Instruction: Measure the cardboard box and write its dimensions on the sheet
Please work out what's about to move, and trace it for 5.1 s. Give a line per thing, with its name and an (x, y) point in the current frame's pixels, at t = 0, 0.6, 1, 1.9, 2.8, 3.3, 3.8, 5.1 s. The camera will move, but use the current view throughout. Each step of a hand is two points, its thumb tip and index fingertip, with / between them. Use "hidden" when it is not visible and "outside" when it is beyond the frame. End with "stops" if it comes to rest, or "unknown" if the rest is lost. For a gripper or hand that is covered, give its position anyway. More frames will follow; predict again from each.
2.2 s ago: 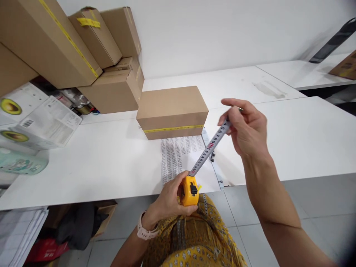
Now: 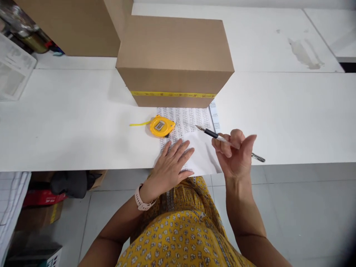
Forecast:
black and clear pen: (228, 143) (217, 126) (221, 136) (219, 136) (219, 134) (219, 133) stops
right hand: (254, 137)/(225, 141) (190, 127)/(193, 127) (191, 132)/(199, 136) (191, 132)/(198, 137) (193, 130)/(200, 136) stops

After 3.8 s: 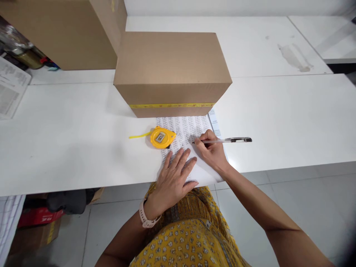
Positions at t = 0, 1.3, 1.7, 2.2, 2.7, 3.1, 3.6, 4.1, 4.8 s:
yellow tape measure: (161, 137) (161, 137) (161, 137) (161, 137) (161, 137) (161, 137) (161, 137) (166, 137) (179, 75)
black and clear pen: (222, 141) (222, 140) (223, 140) (223, 139) (224, 139) (245, 141) (242, 153) stops
right hand: (195, 139)/(203, 145) (195, 139)/(203, 144) (196, 139)/(205, 144) (197, 139)/(205, 144) (196, 138)/(205, 144) (228, 125)/(226, 124) (245, 131)/(238, 118) (249, 128)/(240, 122) (184, 65)/(215, 73)

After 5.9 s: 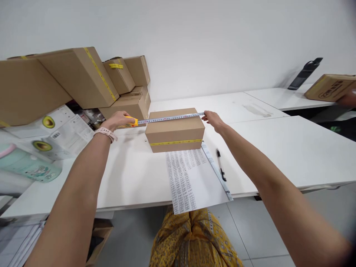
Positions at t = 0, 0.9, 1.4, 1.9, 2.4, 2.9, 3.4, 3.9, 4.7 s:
yellow tape measure: (131, 122) (138, 121) (145, 159) (180, 157) (191, 159) (187, 160) (153, 157) (139, 138) (182, 170)
cardboard box with yellow tape stripe: (175, 130) (175, 130) (175, 130) (175, 130) (175, 130) (175, 130) (175, 130) (175, 126) (174, 119)
left hand: (135, 122)/(131, 121) (145, 121)/(143, 122) (152, 146)/(157, 154) (170, 144)/(186, 148) (186, 141)/(194, 148) (185, 142)/(192, 150) (161, 152)/(151, 147) (140, 131)/(138, 130) (187, 165)/(182, 161)
right hand: (204, 113)/(203, 117) (198, 115)/(199, 122) (195, 103)/(195, 109) (175, 104)/(179, 109) (177, 108)/(182, 110) (177, 109)/(181, 110) (195, 101)/(193, 106) (194, 105)/(195, 109) (187, 105)/(177, 96)

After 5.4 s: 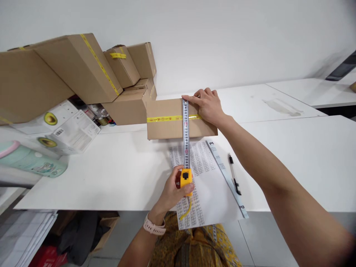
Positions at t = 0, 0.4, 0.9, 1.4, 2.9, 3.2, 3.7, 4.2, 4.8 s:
yellow tape measure: (185, 181) (185, 190) (185, 198) (196, 229) (166, 125) stops
black and clear pen: (234, 174) (234, 174) (234, 174) (234, 174) (252, 177) (231, 172) (224, 162) (225, 168) (223, 170)
cardboard box with yellow tape stripe: (180, 119) (181, 122) (179, 134) (180, 131) stops
left hand: (194, 183)/(186, 169) (191, 195)/(185, 176) (193, 209)/(185, 183) (204, 251)/(197, 204) (196, 170)/(200, 168) (194, 173)/(197, 170) (187, 169)/(198, 173) stops
right hand: (194, 102)/(183, 97) (190, 104)/(187, 94) (193, 141)/(192, 131) (273, 142)/(257, 140) (234, 167)/(230, 172) (209, 164)/(210, 171) (204, 166)/(209, 170) (202, 168)/(210, 173) (202, 170)/(209, 174)

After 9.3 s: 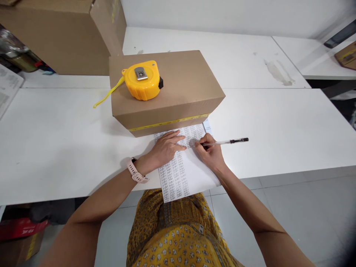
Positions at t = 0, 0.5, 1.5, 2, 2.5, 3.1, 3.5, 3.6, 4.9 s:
yellow tape measure: (143, 80) (143, 80) (143, 80) (142, 71) (189, 121) (53, 75) (60, 84) (73, 84) (192, 164)
black and clear pen: (221, 142) (221, 142) (232, 156) stops
left hand: (172, 144)/(185, 149) (172, 144)/(185, 149) (155, 117)/(169, 109) (159, 85)/(141, 58) (206, 142)/(192, 83) (65, 57)/(65, 64) (77, 70)/(77, 84) (84, 69)/(83, 81) (208, 193)/(202, 162)
right hand: (194, 144)/(201, 147) (195, 144)/(202, 147) (239, 140)/(229, 129) (239, 139)/(230, 132) (258, 120)/(217, 115) (228, 51)/(227, 63) (203, 70)/(208, 79) (201, 70)/(206, 81) (171, 42)/(176, 59)

